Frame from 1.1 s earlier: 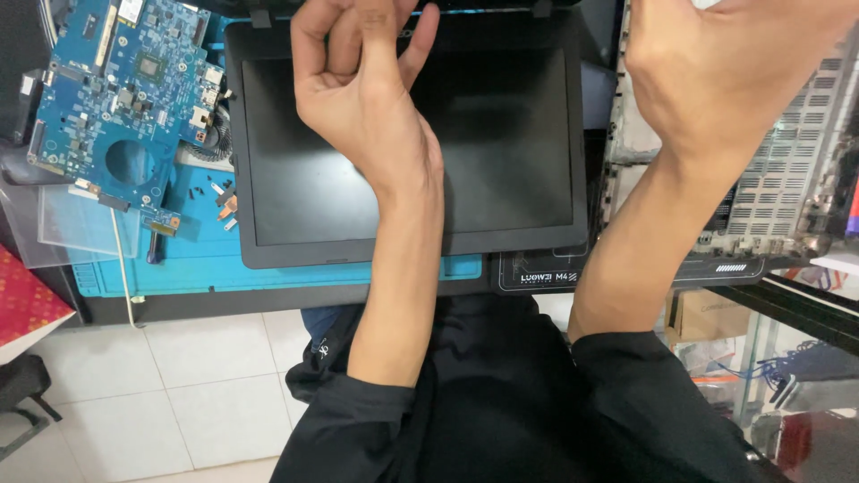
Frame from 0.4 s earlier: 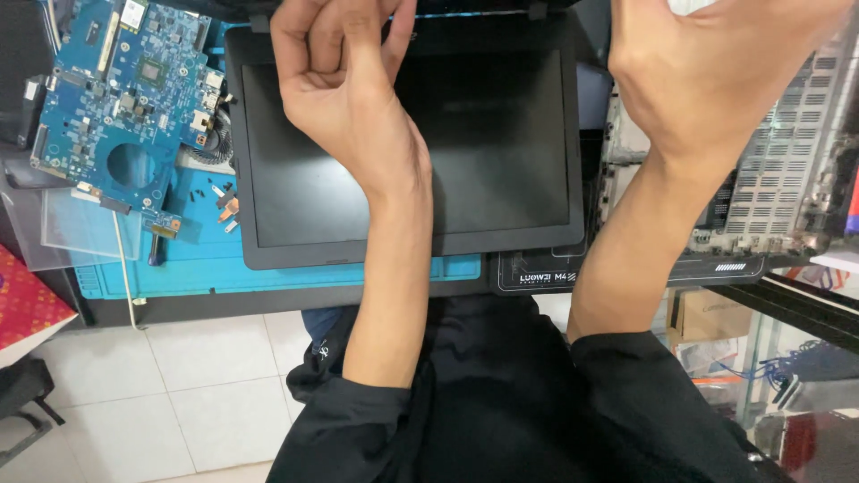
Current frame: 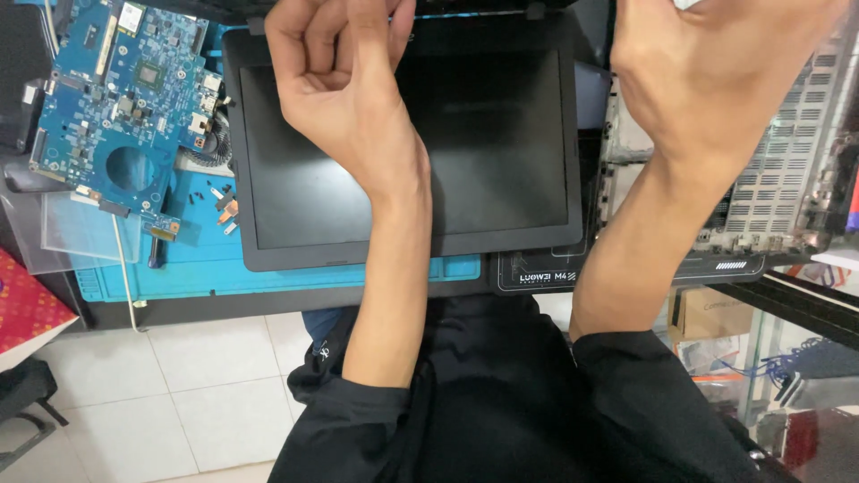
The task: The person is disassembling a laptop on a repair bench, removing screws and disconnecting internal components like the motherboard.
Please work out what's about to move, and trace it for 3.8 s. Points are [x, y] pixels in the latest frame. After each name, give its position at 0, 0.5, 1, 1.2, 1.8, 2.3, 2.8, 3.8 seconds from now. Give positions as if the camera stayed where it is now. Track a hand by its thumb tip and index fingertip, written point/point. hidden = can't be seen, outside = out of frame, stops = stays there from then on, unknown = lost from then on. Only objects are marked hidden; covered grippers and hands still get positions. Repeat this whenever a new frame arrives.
black Acer laptop with screen and keyboard deck: [404, 125] [409, 123] [413, 120] [416, 120] [415, 122] [422, 122] [424, 128] [422, 121]
left hand: outside outside outside outside outside outside/[376, 5] [463, 5]/[364, 10] outside
right hand: outside/[692, 22] [668, 3]/[684, 35] [674, 6]/[673, 18] [663, 2]/[673, 31] outside/[671, 23] [661, 6]/[664, 20] [657, 13]/[662, 16] [657, 3]/[673, 42]

